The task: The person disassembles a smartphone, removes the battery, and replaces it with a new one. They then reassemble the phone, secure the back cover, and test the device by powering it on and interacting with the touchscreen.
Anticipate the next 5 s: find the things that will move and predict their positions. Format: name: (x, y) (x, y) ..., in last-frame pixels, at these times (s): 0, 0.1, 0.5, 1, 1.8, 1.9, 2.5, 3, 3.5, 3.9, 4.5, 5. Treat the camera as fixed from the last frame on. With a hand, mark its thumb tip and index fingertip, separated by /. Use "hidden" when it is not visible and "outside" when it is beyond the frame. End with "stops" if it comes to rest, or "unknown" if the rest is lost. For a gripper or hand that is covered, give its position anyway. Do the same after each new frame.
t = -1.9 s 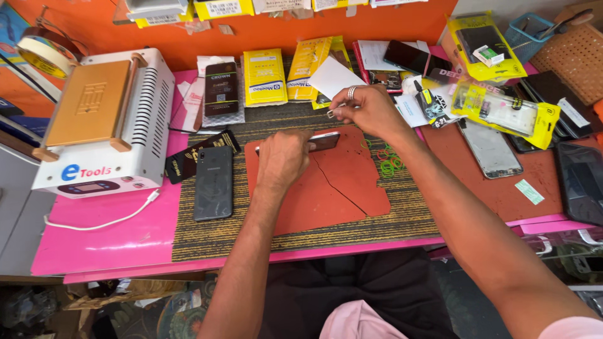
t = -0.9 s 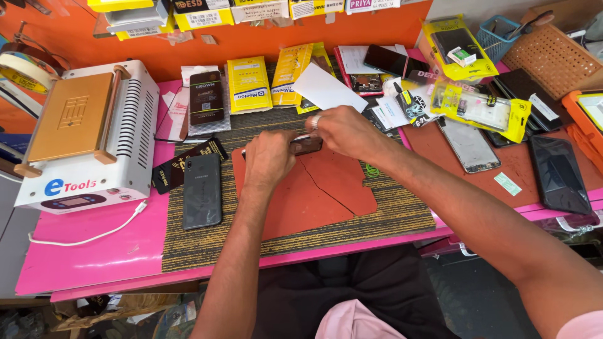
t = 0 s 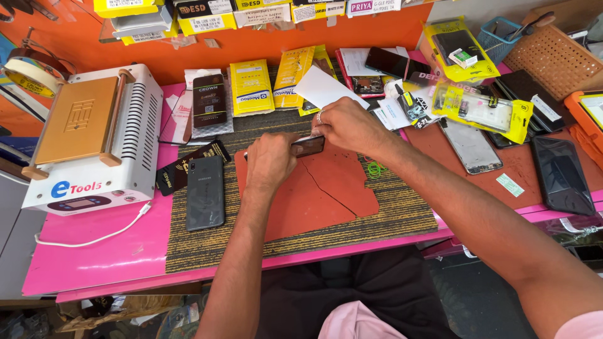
smartphone with lit screen: (292, 148) (293, 148) (291, 147) (286, 151) (312, 147) (315, 147) (313, 153) (313, 150) (318, 141) (316, 150) (307, 143) (301, 145)
left hand: (299, 148)/(297, 139) (298, 148)/(297, 140) (298, 147)/(297, 138) (305, 148)/(305, 141) (308, 126)/(309, 118) (309, 127)/(309, 121) (308, 138)/(310, 127) (310, 138)/(307, 117) (338, 153)/(292, 101) (324, 140)/(310, 122) (299, 120)/(287, 116) (283, 126)/(273, 123)
right hand: (316, 132)/(319, 128) (319, 130)/(317, 129) (317, 159)/(309, 128) (373, 154)/(371, 152) (335, 131)/(323, 116) (332, 130)/(323, 114) (340, 125)/(333, 123) (332, 143)/(325, 119) (330, 142)/(324, 115) (345, 133)/(332, 103) (330, 161)/(326, 146) (328, 170)/(348, 133)

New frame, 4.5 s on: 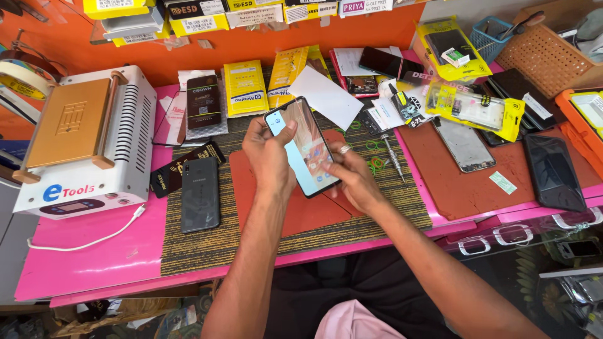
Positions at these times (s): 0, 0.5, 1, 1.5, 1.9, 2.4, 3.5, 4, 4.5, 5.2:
smartphone with lit screen: (302, 146) (296, 148) (317, 153) (311, 157) (310, 164) (312, 161) (326, 153) (319, 124) (324, 157) (302, 169)
yellow-green rubber band: hidden hidden hidden hidden hidden hidden (358, 173) (358, 143) (340, 152) hidden
left hand: (294, 124)/(282, 119) (278, 130)/(268, 126) (286, 156)/(277, 150) (278, 168)/(271, 153) (279, 175)/(270, 171) (329, 158)/(329, 152) (339, 173)/(320, 127) (336, 139)/(298, 109) (331, 182)/(330, 133) (318, 169)/(292, 156)
right hand: (326, 163)/(322, 149) (323, 172)/(342, 135) (353, 133)/(346, 125) (346, 145)/(340, 133) (364, 151)/(360, 147) (339, 155)/(338, 159) (347, 165)/(339, 158) (408, 136)/(390, 127) (359, 142)/(345, 137) (384, 146)/(379, 140)

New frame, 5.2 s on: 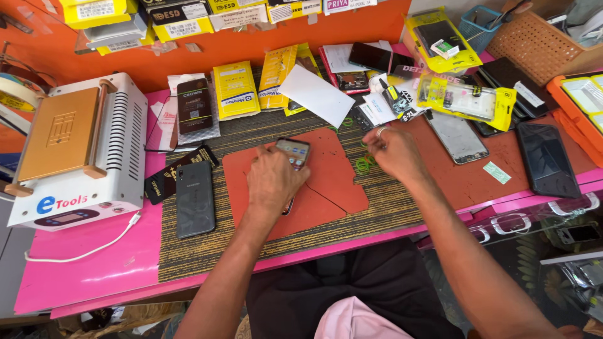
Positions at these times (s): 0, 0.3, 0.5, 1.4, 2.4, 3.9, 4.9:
smartphone with lit screen: (289, 171) (285, 183) (284, 187) (284, 187) (294, 174) (290, 174) (294, 179)
green rubber band: (347, 122) (347, 122) (347, 122) (347, 122) (347, 122) (351, 127) (317, 136)
left hand: (306, 171)/(280, 159) (303, 171)/(274, 167) (297, 157)/(286, 148) (296, 155)/(296, 157) (280, 155)/(273, 152) (268, 131)/(290, 117) (283, 140)/(310, 144)
right hand: (371, 145)/(366, 139) (370, 150)/(367, 147) (360, 148)/(356, 147) (321, 141)/(313, 129) (300, 168)/(294, 149) (354, 129)/(351, 128) (340, 125)/(333, 118)

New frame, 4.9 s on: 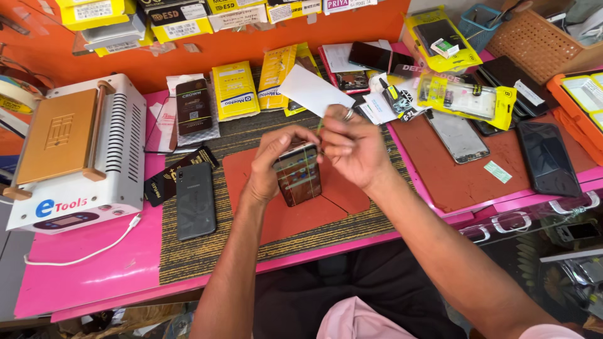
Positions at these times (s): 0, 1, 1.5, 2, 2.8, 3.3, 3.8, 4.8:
smartphone with lit screen: (298, 174) (295, 161) (296, 158) (273, 170) (279, 186) (279, 186) (294, 184) (300, 163)
green rubber band: (321, 130) (299, 160) hidden hidden hidden hidden hidden hidden
yellow rubber band: hidden hidden hidden hidden (357, 160) (336, 165) (314, 173) (317, 162)
left hand: (286, 134)/(313, 139) (257, 115)/(298, 121) (236, 133)/(267, 120) (225, 171)/(235, 154) (294, 181)/(290, 166) (323, 169)/(325, 169) (303, 206)/(289, 168) (302, 182)/(300, 139)
right hand: (344, 120)/(337, 113) (307, 171)/(300, 169) (340, 155)/(329, 141) (370, 176)/(367, 169) (363, 159)/(362, 158) (369, 146)/(374, 148) (314, 164)/(312, 142) (327, 148)/(312, 139)

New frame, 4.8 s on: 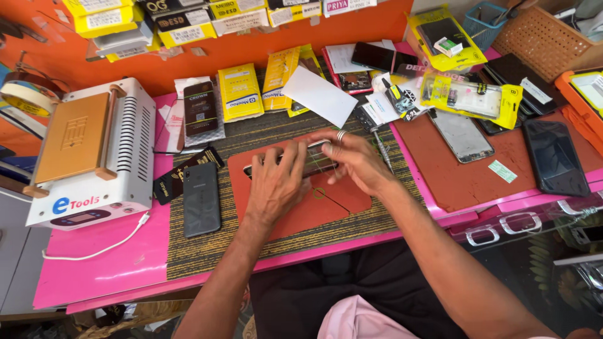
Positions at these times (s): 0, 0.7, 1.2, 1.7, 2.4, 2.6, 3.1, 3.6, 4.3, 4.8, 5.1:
smartphone with lit screen: (297, 163) (296, 178) (283, 173) (277, 179) (287, 159) (290, 159) (285, 162) (289, 163) (291, 164) (291, 165) (281, 145)
thin yellowish rubber band: hidden hidden hidden (325, 182) hidden hidden hidden hidden hidden (323, 127) (321, 126)
left hand: (303, 182)/(300, 140) (311, 195)/(290, 152) (293, 189)/(278, 154) (274, 192)/(259, 159) (294, 177)/(283, 143) (296, 179)/(284, 144) (295, 179)/(290, 141) (295, 181)/(286, 144) (288, 167)/(284, 145) (299, 181)/(282, 146) (299, 135)/(291, 135)
right hand: (326, 149)/(312, 140) (335, 154)/(333, 144) (325, 195)/(324, 197) (325, 181)/(328, 182) (321, 134)/(323, 137) (325, 133)/(328, 135) (323, 127)/(319, 129) (322, 131)/(318, 131) (323, 129)/(320, 130) (327, 123)/(325, 119) (324, 125)/(322, 117)

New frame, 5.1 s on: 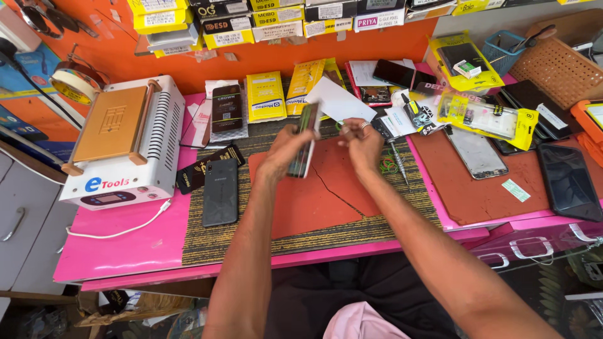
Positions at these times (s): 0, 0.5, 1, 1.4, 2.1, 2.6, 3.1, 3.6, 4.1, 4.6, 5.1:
smartphone with lit screen: (304, 139) (308, 133) (309, 134) (300, 136) (310, 128) (331, 143) (298, 121) (327, 149) (314, 142) (325, 144) (309, 140)
thin yellowish rubber band: (341, 130) hidden hidden hidden hidden hidden (348, 135) (331, 146) (320, 128) (330, 123) hidden
left hand: (321, 135)/(312, 135) (315, 125)/(300, 122) (318, 126)/(303, 124) (298, 121)/(303, 129) (300, 114)/(323, 119) (311, 115)/(352, 143) (269, 111)/(316, 115) (332, 128)/(333, 150) (299, 125)/(330, 141) (305, 127)/(342, 146) (290, 126)/(326, 137)
right hand: (343, 129)/(342, 122) (329, 138)/(327, 131) (327, 140)/(323, 135) (340, 132)/(336, 128) (317, 143)/(320, 119) (334, 136)/(332, 108) (382, 118)/(372, 119) (340, 135)/(322, 129) (341, 120)/(341, 113) (359, 121)/(359, 114) (335, 145)/(330, 142)

